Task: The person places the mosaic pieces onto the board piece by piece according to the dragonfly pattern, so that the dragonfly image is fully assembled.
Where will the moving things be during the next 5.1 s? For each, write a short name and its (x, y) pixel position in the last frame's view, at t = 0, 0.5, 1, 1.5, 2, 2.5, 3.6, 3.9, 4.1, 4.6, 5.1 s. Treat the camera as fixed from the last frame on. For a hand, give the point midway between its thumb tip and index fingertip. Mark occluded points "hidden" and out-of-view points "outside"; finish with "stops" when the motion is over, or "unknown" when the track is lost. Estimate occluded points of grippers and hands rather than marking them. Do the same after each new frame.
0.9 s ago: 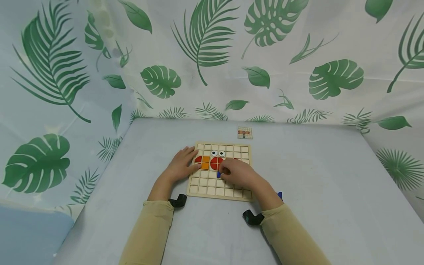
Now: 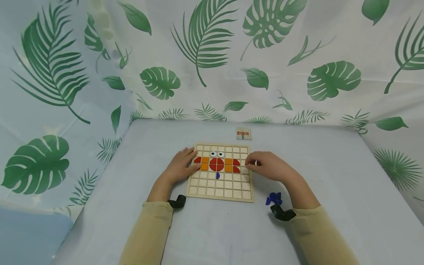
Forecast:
blue semicircle mosaic piece: (279, 195) (279, 195) (279, 195) (278, 194) (278, 189) (278, 183) (244, 168) (230, 169) (222, 171) (215, 174) (214, 174)
right hand: (253, 167) (281, 182) (285, 191) (284, 194) (285, 188) (285, 185) (251, 170) (238, 170) (230, 172) (221, 175) (220, 175)

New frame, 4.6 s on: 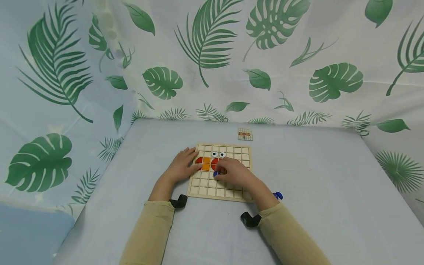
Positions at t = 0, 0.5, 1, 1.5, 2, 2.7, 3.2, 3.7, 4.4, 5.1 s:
blue semicircle mosaic piece: (280, 195) (280, 195) (280, 195) (280, 195) (280, 195) (280, 195) (282, 196) (281, 185) (280, 184) (269, 175)
right hand: (222, 175) (221, 176) (221, 175) (249, 167) (282, 180) (285, 196) (285, 197) (285, 186) (284, 185) (274, 177)

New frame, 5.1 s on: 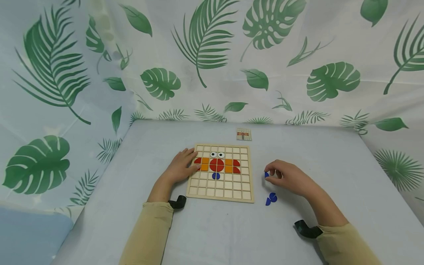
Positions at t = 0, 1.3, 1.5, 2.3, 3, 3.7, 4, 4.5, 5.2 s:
blue semicircle mosaic piece: (266, 174) (220, 178) (219, 181) stops
right hand: (272, 177) (226, 180) (224, 183) (227, 183) (228, 183) (245, 172) (264, 171) (279, 186) (280, 186)

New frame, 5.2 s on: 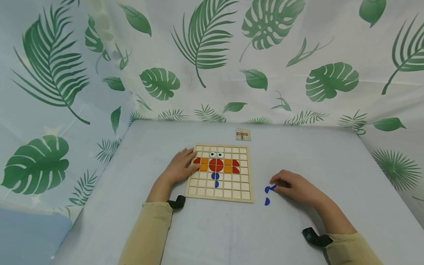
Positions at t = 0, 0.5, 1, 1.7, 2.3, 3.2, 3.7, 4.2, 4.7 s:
blue semicircle mosaic piece: (267, 189) (267, 189) (267, 188) (266, 187) (255, 174) (211, 181) stops
right hand: (279, 186) (279, 187) (274, 190) (274, 188) (263, 176) (219, 182) stops

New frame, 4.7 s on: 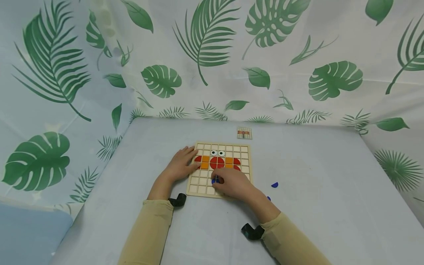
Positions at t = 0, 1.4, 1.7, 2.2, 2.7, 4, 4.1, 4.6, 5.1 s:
blue semicircle mosaic piece: (275, 185) (275, 185) (275, 186) (274, 184) (275, 183) (256, 172) (252, 172) (225, 180) (219, 187)
right hand: (219, 183) (284, 176) (286, 182) (285, 181) (281, 183) (262, 175) (257, 174) (231, 182) (225, 189)

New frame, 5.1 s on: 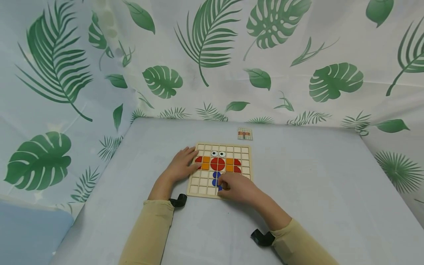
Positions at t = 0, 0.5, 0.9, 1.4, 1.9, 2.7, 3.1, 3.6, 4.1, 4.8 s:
blue semicircle mosaic piece: (269, 201) (269, 201) (269, 201) (269, 201) (269, 201) (269, 201) (268, 201) (266, 195) (266, 195) (265, 191)
right hand: (225, 190) (226, 190) (228, 189) (228, 189) (252, 177) (275, 195) (276, 200) (275, 197) (273, 195) (273, 192)

